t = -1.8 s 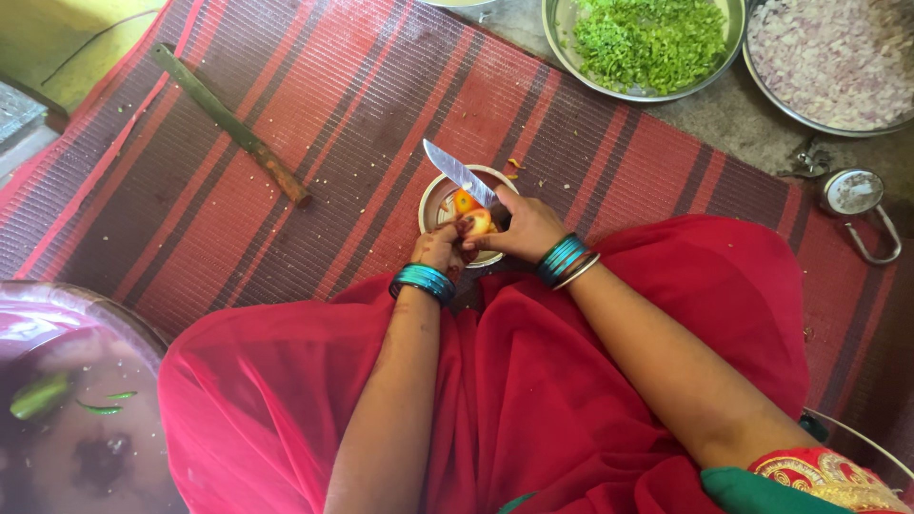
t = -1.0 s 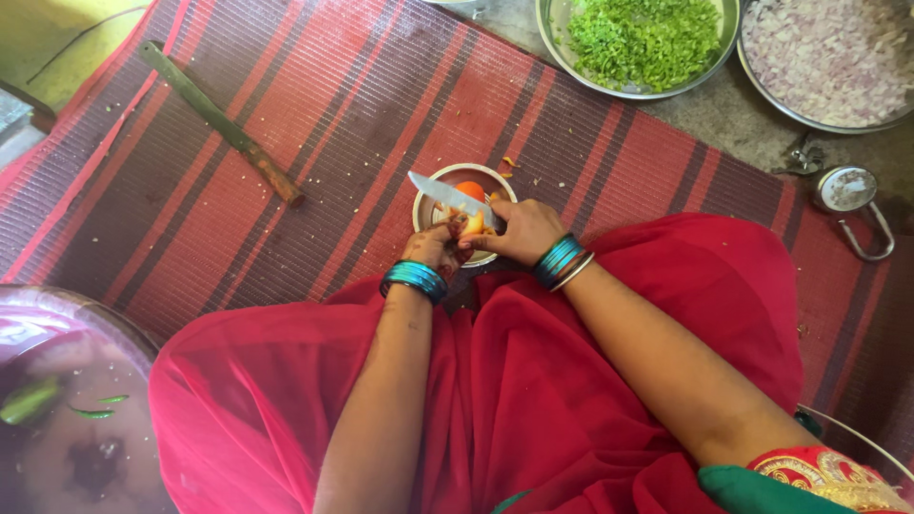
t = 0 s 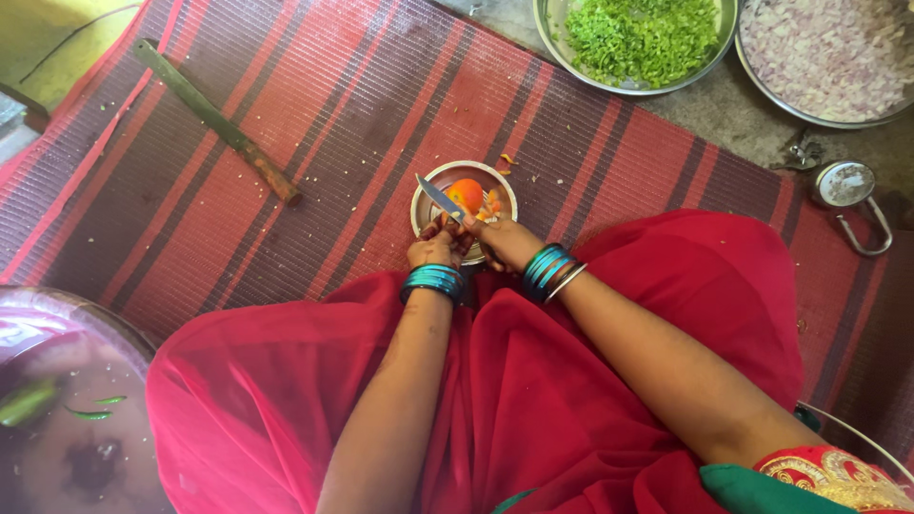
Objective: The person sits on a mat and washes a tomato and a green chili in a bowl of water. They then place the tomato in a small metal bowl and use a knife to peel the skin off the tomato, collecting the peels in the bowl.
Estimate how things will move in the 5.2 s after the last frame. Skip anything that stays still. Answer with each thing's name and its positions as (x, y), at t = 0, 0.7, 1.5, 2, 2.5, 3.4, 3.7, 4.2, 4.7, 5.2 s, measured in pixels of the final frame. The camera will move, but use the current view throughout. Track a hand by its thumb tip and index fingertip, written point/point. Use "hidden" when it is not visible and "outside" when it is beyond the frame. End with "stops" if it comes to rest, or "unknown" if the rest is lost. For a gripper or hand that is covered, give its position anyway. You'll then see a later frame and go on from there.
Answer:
small kitchen knife: (447, 204) (459, 193) (445, 205) (440, 206) (468, 188) (455, 199) (451, 205) (449, 199) (436, 206) (456, 201)
left hand: (451, 225)/(447, 213) (456, 224)/(470, 222) (452, 226)/(453, 215) (449, 224)/(441, 213) (450, 219)/(458, 224) (448, 223)/(459, 226) (450, 226)/(459, 231) (452, 228)/(459, 219) (447, 224)/(453, 217) (443, 226)/(443, 217)
right hand: (467, 217)/(492, 259) (469, 257)/(491, 203) (454, 245)/(489, 225) (460, 227)/(479, 246) (474, 243)/(492, 212) (467, 249)/(502, 216) (468, 255)/(508, 226) (462, 244)/(494, 221) (450, 238)/(486, 226) (473, 212)/(495, 253)

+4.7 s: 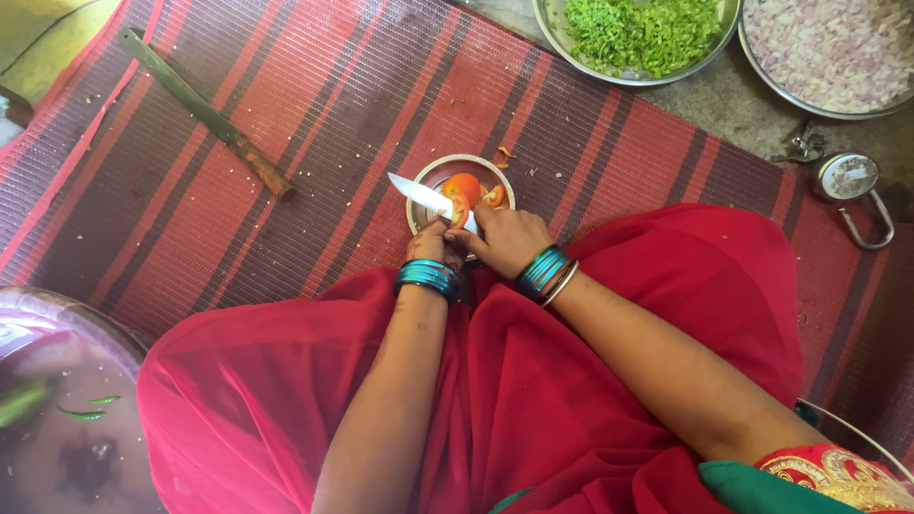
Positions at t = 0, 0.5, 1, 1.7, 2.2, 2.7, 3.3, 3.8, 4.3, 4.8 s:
small kitchen knife: (433, 200) (454, 194) (455, 192) (452, 196) (451, 193) (447, 188) (432, 199) (460, 180) (449, 191) (454, 189)
right hand: (447, 232)/(484, 220) (471, 205)/(493, 247) (470, 243)/(497, 221) (471, 221)/(500, 227) (460, 239)/(491, 220) (456, 231)/(490, 220) (458, 222)/(491, 239) (474, 204)/(495, 229) (464, 212)/(477, 222) (461, 215)/(491, 228)

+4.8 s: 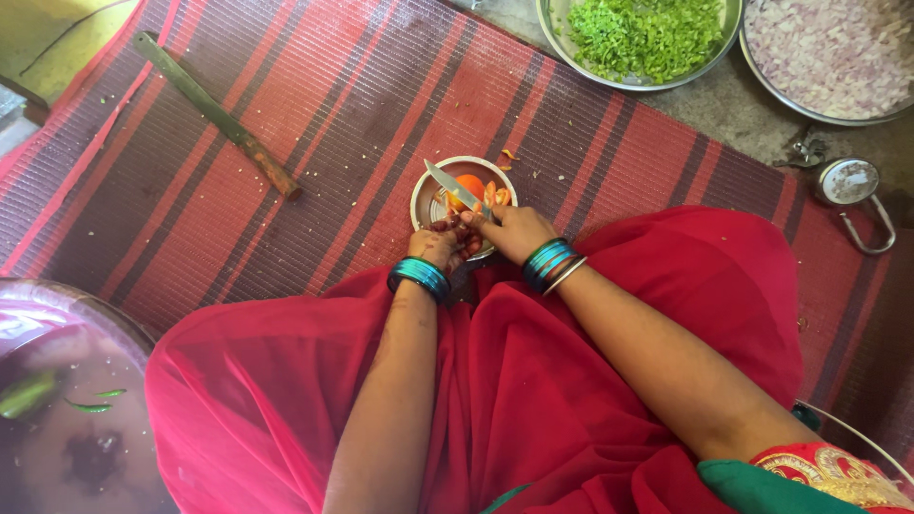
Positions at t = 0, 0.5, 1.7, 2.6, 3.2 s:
small kitchen knife: (458, 190) (458, 190) (448, 209) (478, 166) (458, 193)
right hand: (466, 216)/(495, 229) (467, 219)/(495, 220) (473, 210)/(496, 241) (473, 209)/(478, 204) (477, 206)/(480, 222)

